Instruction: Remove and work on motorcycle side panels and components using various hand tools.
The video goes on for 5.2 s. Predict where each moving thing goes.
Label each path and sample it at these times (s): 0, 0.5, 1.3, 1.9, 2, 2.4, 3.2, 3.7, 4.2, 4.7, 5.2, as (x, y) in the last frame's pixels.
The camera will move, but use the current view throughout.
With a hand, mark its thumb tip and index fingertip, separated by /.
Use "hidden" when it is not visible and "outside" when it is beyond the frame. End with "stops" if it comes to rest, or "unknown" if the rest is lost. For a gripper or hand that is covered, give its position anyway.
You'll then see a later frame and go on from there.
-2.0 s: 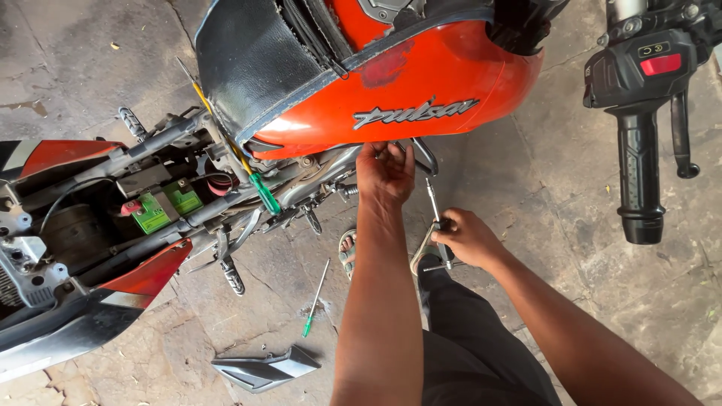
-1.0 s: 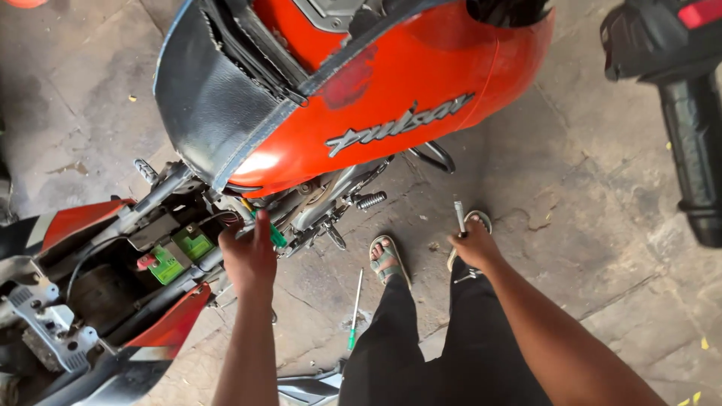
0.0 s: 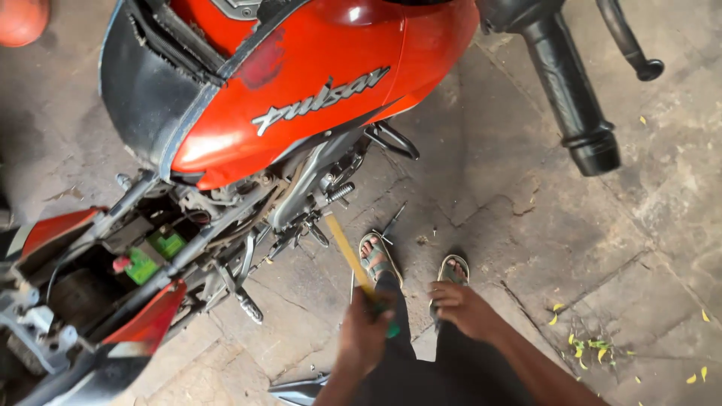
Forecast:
yellow screwdriver with green handle: (359, 271) (419, 315) (498, 116) (457, 171) (448, 172) (461, 182) stops
black-grip T-handle wrench: (390, 224) (390, 224) (390, 224) (390, 224) (390, 224) (409, 213) (509, 40) (510, 35) (546, 31) (514, 31) (512, 11)
steel wrench crossbar: (381, 237) (381, 237) (381, 237) (381, 237) (381, 237) (403, 192) (571, 81) (540, 66) (528, 67) (518, 67) (552, 4)
left hand: (391, 311)/(383, 292) (339, 209)/(344, 198) (428, 34)/(428, 10) (449, 120)/(442, 102) (457, 117)/(443, 103) (460, 113)/(444, 101) (497, 107)/(482, 98) (493, 104)/(477, 102) (588, 65)/(575, 38) (504, 4)/(536, 17) outside
right hand: (441, 310)/(433, 286) (448, 351)/(435, 334) (532, 183)/(530, 162) (475, 203)/(473, 201) (461, 206)/(461, 201) (399, 208)/(411, 203) (520, 78)/(515, 45) (534, 50)/(514, 34) (534, 50)/(534, 45) (538, 74)/(551, 40) (555, 107)/(556, 98)

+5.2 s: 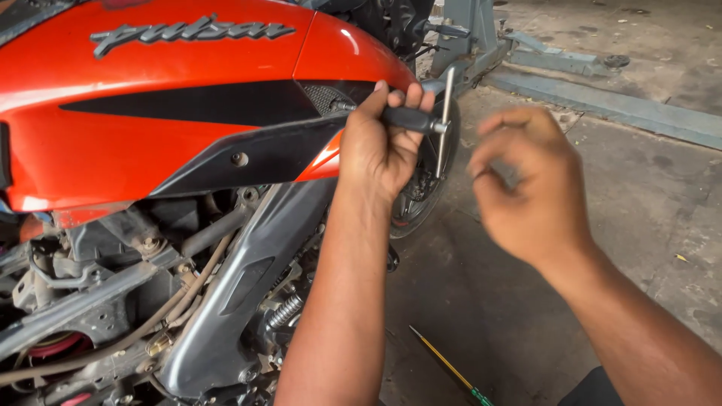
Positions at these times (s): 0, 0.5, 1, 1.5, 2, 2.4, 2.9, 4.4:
black-grip T-handle wrench: (406, 118) (412, 123) (408, 119) (405, 114) (415, 102) (407, 113) (387, 114) (386, 116)
steel wrench crossbar: (443, 124) (436, 140) (427, 335) hidden hidden hidden hidden hidden
left hand: (380, 82)/(391, 95) (389, 81)/(395, 96) (385, 100)/(384, 110) (377, 71)/(386, 82) (374, 80)/(394, 86) (361, 87)/(375, 94) (357, 88)/(373, 90) (342, 97)/(359, 94)
right hand: (481, 173)/(473, 154) (426, 172)/(418, 135) (430, 339)/(439, 348) (449, 96)/(412, 140) (431, 106)/(428, 108) (394, 118)/(401, 101) (374, 110)/(392, 102) (391, 116)/(393, 114)

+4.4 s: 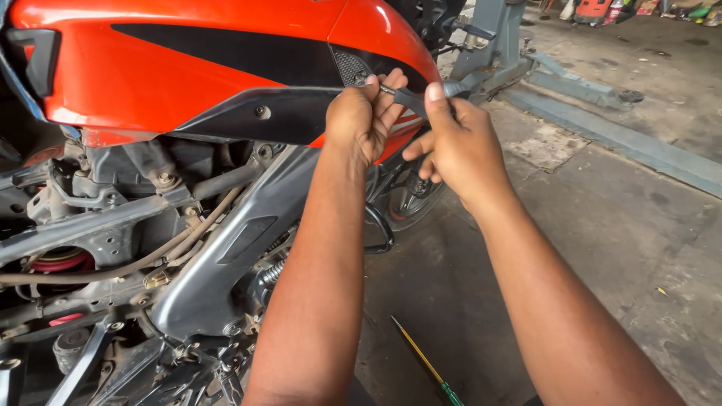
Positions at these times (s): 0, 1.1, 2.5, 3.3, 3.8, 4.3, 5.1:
black-grip T-handle wrench: (413, 101) (396, 106) (417, 87) (425, 98) (424, 101) (429, 96) (434, 104)
left hand: (370, 75)/(388, 74) (360, 69)/(378, 75) (382, 61)/(393, 65) (384, 55)/(399, 66) (376, 59)/(391, 64) (384, 59)/(400, 70) (388, 68)/(398, 74)
right hand: (422, 102)/(423, 101) (391, 112)/(400, 103) (409, 94)/(424, 84) (421, 111)/(429, 88) (423, 108)/(430, 92) (440, 92)/(444, 91) (436, 95)/(442, 87)

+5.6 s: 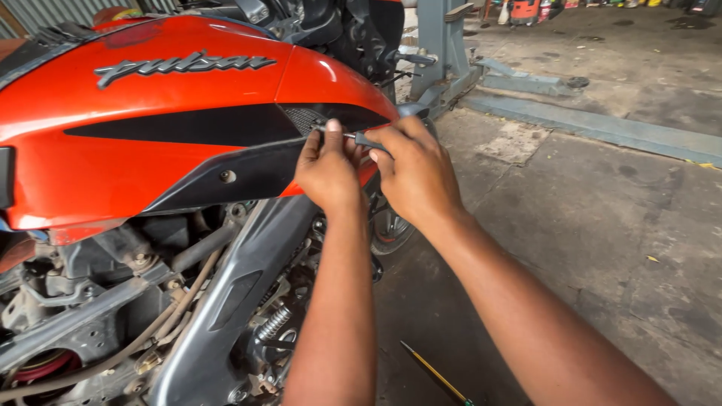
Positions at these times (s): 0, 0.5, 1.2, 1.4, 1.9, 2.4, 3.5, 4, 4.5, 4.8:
black-grip T-handle wrench: (368, 140) (374, 147) (374, 139) (375, 139) (381, 139) (384, 148) (366, 267) (380, 275) (359, 272) (361, 280)
short metal panel bolt: (315, 124) (315, 124) (317, 117) (318, 115) (320, 116) (317, 117) (422, 270) (437, 290) (414, 278) (414, 278)
left hand: (330, 126)/(329, 125) (345, 119)/(324, 122) (344, 120)/(318, 119) (348, 119)/(320, 116) (349, 122)/(325, 119) (355, 127)/(332, 123) (376, 270)/(377, 251) (385, 276)/(383, 263) (371, 268)/(358, 266) (370, 274)/(359, 275)
right hand: (372, 153)/(372, 139) (371, 155)/(371, 134) (374, 147)/(366, 133) (376, 149)/(369, 133) (380, 147)/(372, 131) (388, 155)/(381, 143) (413, 296)/(410, 296) (434, 338)/(436, 328) (432, 388)/(428, 382) (349, 392)/(345, 396)

